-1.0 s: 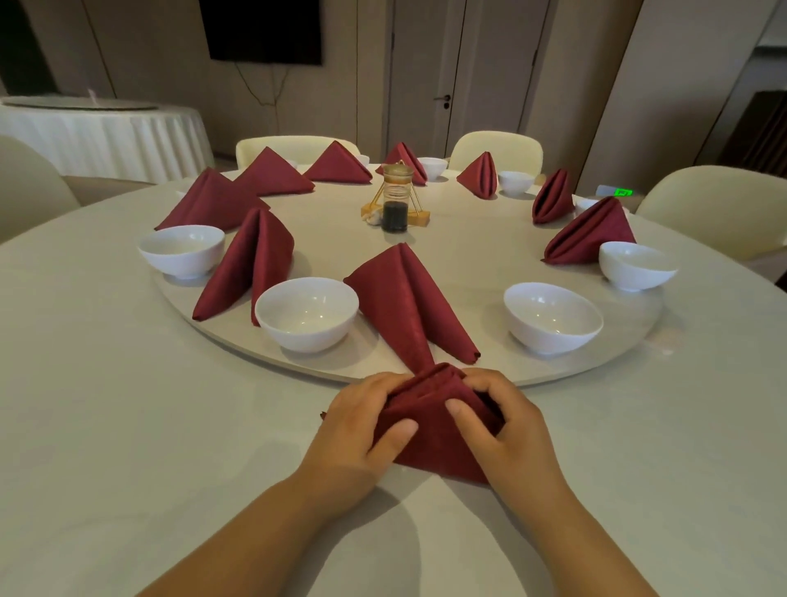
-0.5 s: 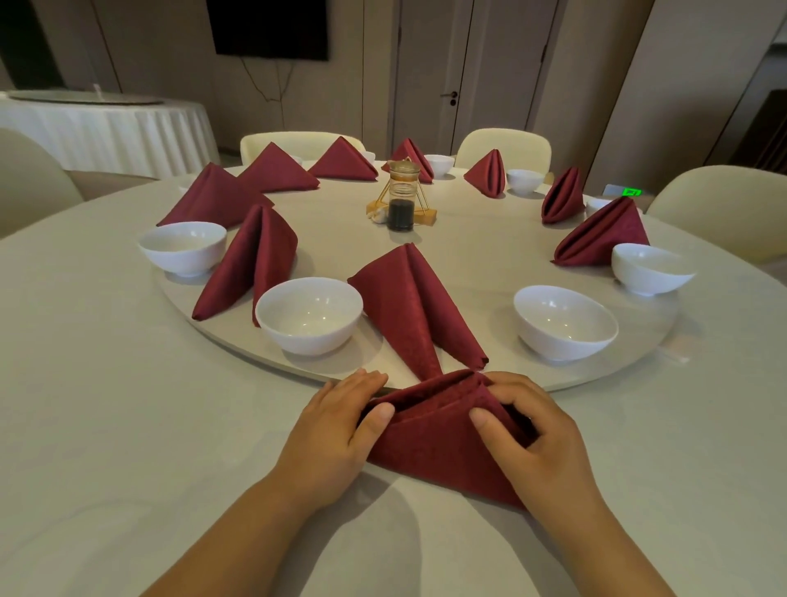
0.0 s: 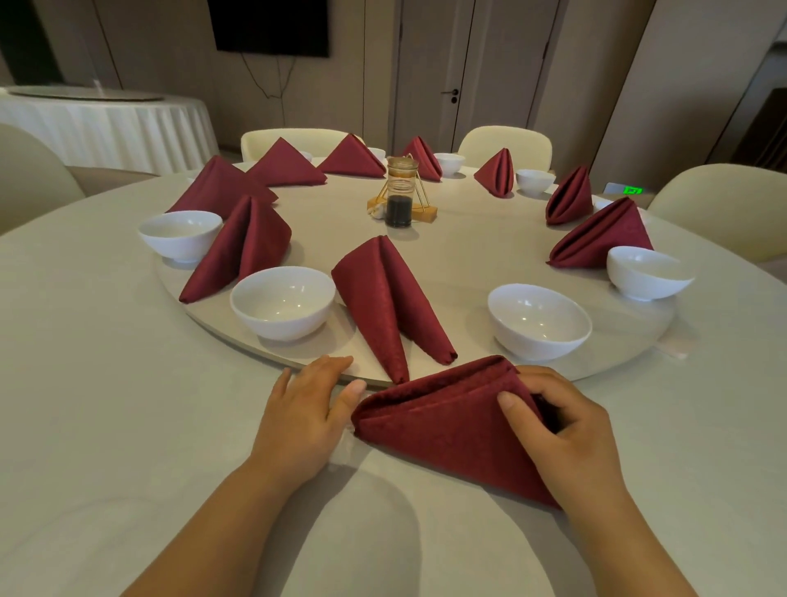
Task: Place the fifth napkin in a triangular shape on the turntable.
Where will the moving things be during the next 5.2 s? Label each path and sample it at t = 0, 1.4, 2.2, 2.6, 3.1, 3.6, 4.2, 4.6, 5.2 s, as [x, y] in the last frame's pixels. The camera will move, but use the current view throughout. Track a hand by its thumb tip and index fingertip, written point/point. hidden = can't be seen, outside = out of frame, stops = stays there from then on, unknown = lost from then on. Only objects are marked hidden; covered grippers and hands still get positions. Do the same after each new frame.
dark red folded cloth napkin: [461, 426] [464, 438] [479, 295] [452, 298] [450, 295] [453, 300] [463, 301] [462, 303] [446, 293]
large round turntable: [413, 259] [410, 257] [383, 256] stops
left hand: [357, 385]/[355, 344] [354, 390]/[349, 383] [349, 370]/[340, 340] [354, 403]/[343, 400] [354, 391]/[344, 393] [355, 371]/[344, 386] [358, 370]/[345, 386] [353, 389]/[342, 387] [352, 392]/[344, 385]
right hand: [504, 400]/[486, 387] [490, 394]/[480, 396] [505, 251]/[500, 246] [455, 267]/[462, 262] [464, 322]/[487, 321] [511, 297]/[509, 290] [499, 292]/[502, 291] [461, 247]/[472, 219] [443, 231]/[442, 232]

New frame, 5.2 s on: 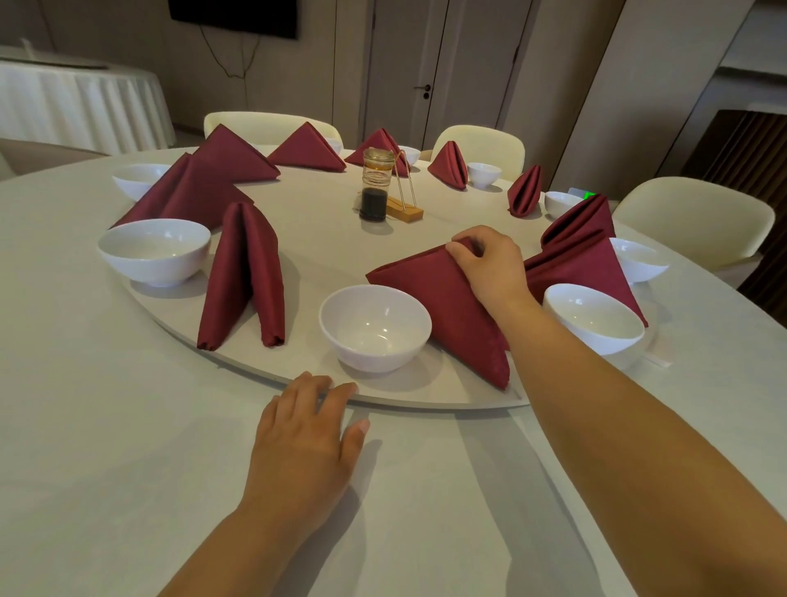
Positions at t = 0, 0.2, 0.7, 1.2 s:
left hand: [358, 415]/[343, 404] [360, 416]/[342, 407] [364, 396]/[343, 407] [360, 416]/[340, 413]
right hand: [450, 237]/[447, 238] [453, 243]/[452, 241] [461, 290]/[477, 286] [461, 297]/[497, 275]

